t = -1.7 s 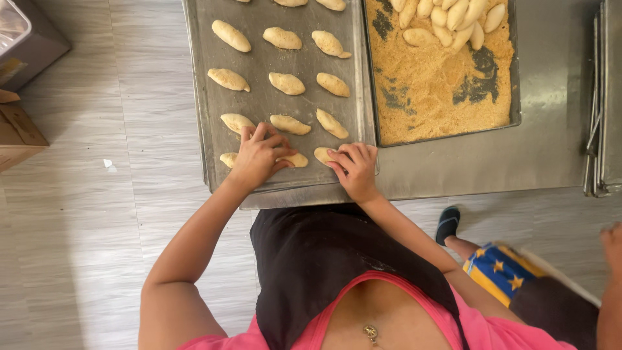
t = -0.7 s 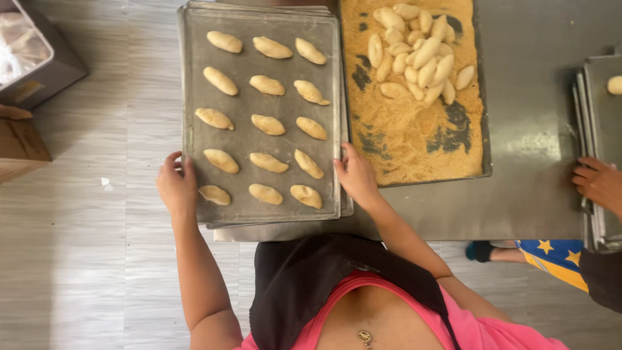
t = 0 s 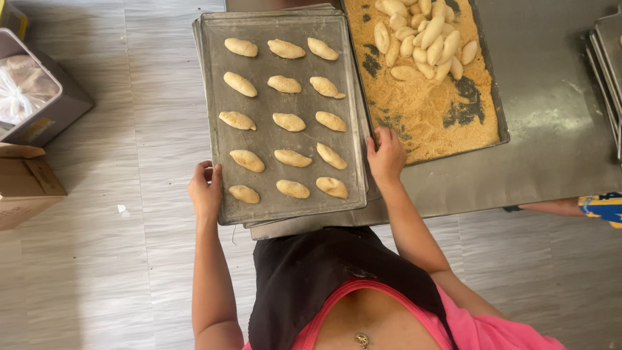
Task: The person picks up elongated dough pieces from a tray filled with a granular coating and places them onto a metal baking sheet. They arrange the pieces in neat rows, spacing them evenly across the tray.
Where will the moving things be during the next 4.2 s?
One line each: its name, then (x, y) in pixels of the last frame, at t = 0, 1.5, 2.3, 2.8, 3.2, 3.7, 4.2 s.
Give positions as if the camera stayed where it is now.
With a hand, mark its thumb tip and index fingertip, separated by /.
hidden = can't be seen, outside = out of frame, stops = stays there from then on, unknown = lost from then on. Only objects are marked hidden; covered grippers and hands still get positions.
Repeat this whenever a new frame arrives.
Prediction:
metal baking sheet with rows of dough: (284, 115) (273, 106) (272, 116) (288, 109) (286, 117) (286, 107) hidden
flour-smudged metal baking sheet: hidden (362, 110) (364, 101) (375, 93) (422, 89) (489, 71) (294, 110)
right hand: (370, 139)/(376, 134) (367, 140)/(366, 138) (355, 128)/(365, 137) (377, 121)/(378, 125) (485, 121)/(486, 117) (532, 141)/(543, 132) (371, 141)/(370, 134)

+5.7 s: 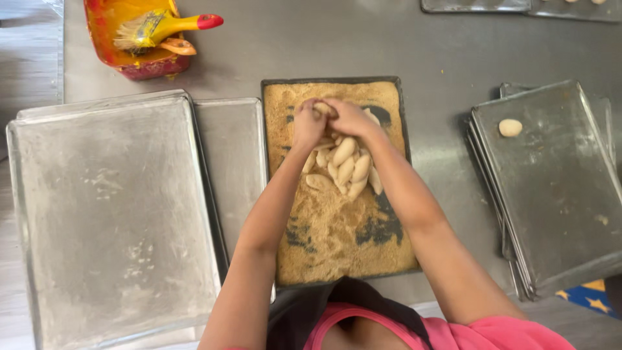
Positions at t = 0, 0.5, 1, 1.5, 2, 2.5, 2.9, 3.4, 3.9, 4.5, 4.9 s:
elongated dough piece: hidden hidden hidden (313, 181) (81, 208) (66, 178) (63, 173) (62, 171) (31, 196) stops
elongated dough piece: hidden (343, 148) (383, 175) (330, 213) (138, 215) (80, 177) (101, 169) (89, 164) (63, 190) stops
elongated dough piece: hidden hidden hidden hidden hidden hidden hidden hidden hidden (229, 162) (246, 166)
left hand: (326, 115)/(314, 97) (334, 160)/(331, 125) (364, 169)/(364, 145) (318, 174)/(326, 155) (146, 186)/(131, 172) (127, 178)/(118, 156) (119, 172)/(114, 157) (120, 171)/(116, 157) (113, 179)/(101, 154) (169, 191)/(168, 178) (186, 204)/(184, 187)
right hand: (331, 126)/(324, 108) (345, 169)/(338, 143) (385, 164)/(389, 150) (354, 185)/(349, 167) (201, 193)/(193, 177) (160, 166)/(152, 158) (164, 167)/(165, 155) (156, 165)/(149, 153) (174, 161)/(173, 144) (250, 161)/(256, 148) (265, 158)/(273, 148)

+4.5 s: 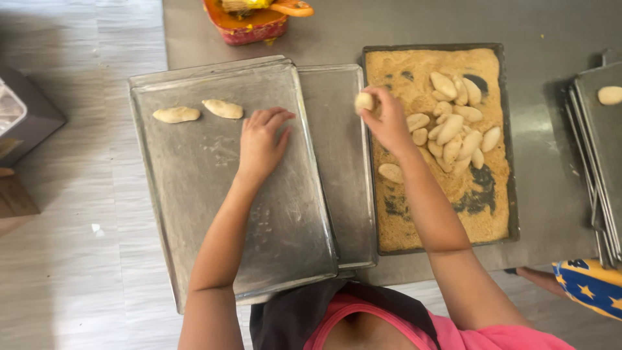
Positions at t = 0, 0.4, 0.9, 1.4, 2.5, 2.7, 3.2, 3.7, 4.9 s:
elongated dough piece: (364, 101) (376, 107) (346, 105) (296, 97) (281, 97) stops
elongated dough piece: hidden (365, 134) (283, 160) (264, 169) (207, 165) (217, 163) (207, 156) (196, 148) (196, 148)
left hand: (290, 131)/(292, 117) (300, 146)/(301, 129) (291, 161)/(294, 147) (272, 178)/(278, 163) (217, 167)/(213, 150) (226, 168)/(221, 154) (241, 169)/(243, 145) (398, 113)/(406, 102) (249, 143)/(247, 131)
right hand: (357, 109)/(364, 95) (372, 106)/(379, 97) (347, 103)/(351, 92) (305, 107)/(301, 96) (227, 173)/(222, 162) (234, 170)/(236, 154) (254, 166)/(259, 148) (410, 137)/(422, 114) (279, 140)/(276, 120)

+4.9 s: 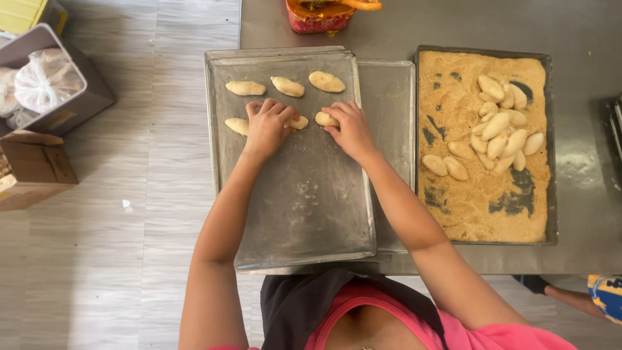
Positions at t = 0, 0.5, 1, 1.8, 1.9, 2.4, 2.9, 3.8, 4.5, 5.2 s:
elongated dough piece: (294, 122) (299, 118) (306, 114) stops
short plump dough piece: (328, 119) (342, 114) stops
elongated dough piece: hidden hidden (504, 107) (509, 137) (495, 151) (269, 166) (256, 155) (267, 153) stops
elongated dough piece: hidden hidden hidden (514, 157) (508, 150) (279, 159) (272, 153) (308, 151) stops
elongated dough piece: hidden hidden (518, 124) (563, 153) (553, 158) (340, 152) (303, 152) (345, 152) (351, 152) (351, 152)
left hand: (294, 130)/(295, 117) (319, 134)/(327, 106) (479, 121)/(470, 106) (485, 148)/(483, 134) (473, 160)/(466, 146) (273, 164)/(266, 155) (275, 159)/(268, 146) (344, 163)/(348, 139) (341, 164)/(359, 133) (434, 164)/(444, 153)
right hand: (324, 129)/(324, 109) (351, 123)/(358, 103) (478, 138)/(494, 129) (493, 155)/(503, 140) (481, 157)/(493, 142) (328, 157)/(327, 140) (311, 156)/(314, 144) (357, 152)/(362, 148) (369, 158)/(380, 144) (451, 168)/(460, 154)

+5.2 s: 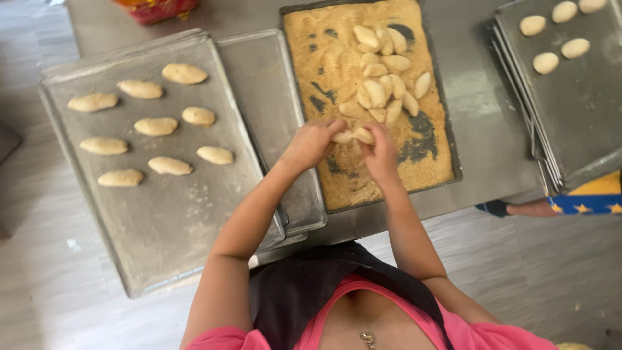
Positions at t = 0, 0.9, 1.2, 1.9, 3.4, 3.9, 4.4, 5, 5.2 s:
elongated dough piece: (342, 136) (160, 207) (166, 201) (142, 221) stops
elongated dough piece: (363, 136) (197, 189) (206, 187) (186, 207) stops
elongated dough piece: hidden hidden hidden hidden (243, 177) (218, 194) (240, 193) stops
elongated dough piece: hidden hidden hidden hidden (329, 150) (329, 150) (359, 139) (342, 164) (278, 198)
elongated dough piece: hidden hidden hidden hidden (334, 132) (334, 132) (360, 117) (359, 143) (307, 172)
left hand: (335, 142)/(341, 130) (173, 209)/(165, 192) (184, 205)/(180, 189) (251, 182)/(252, 163) (242, 185)/(229, 172) (219, 205)/(213, 188) (352, 145)/(354, 122) (347, 167)/(337, 147) (287, 201)/(277, 184)
right hand: (358, 141)/(362, 126) (208, 193)/(196, 181) (222, 190)/(213, 179) (275, 164)/(269, 154) (257, 182)/(254, 167) (231, 205)/(229, 191) (370, 128)/(364, 106) (359, 145)/(362, 128) (309, 172)/(309, 155)

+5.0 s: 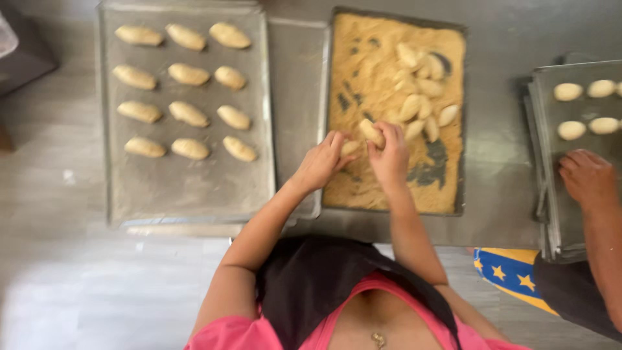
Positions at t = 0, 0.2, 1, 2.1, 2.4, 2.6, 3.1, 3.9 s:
elongated dough piece: (350, 148) (283, 163) (169, 191) (148, 204) stops
elongated dough piece: (371, 132) (316, 146) (213, 187) (198, 197) stops
elongated dough piece: hidden hidden hidden (387, 131) (395, 136) (385, 144) (378, 138) (242, 190)
left hand: (354, 154)/(348, 133) (289, 171)/(284, 152) (184, 206)/(177, 177) (383, 134)/(385, 120) (374, 145)/(387, 126) (375, 148)/(381, 131) (376, 130)/(384, 128) (211, 191)/(209, 178)
right hand: (369, 137)/(377, 121) (316, 150)/(321, 133) (217, 197)/(221, 177) (384, 139)/(392, 129) (385, 148)/(399, 126) (377, 153)/(390, 133) (375, 151)/(387, 130) (241, 199)/(240, 185)

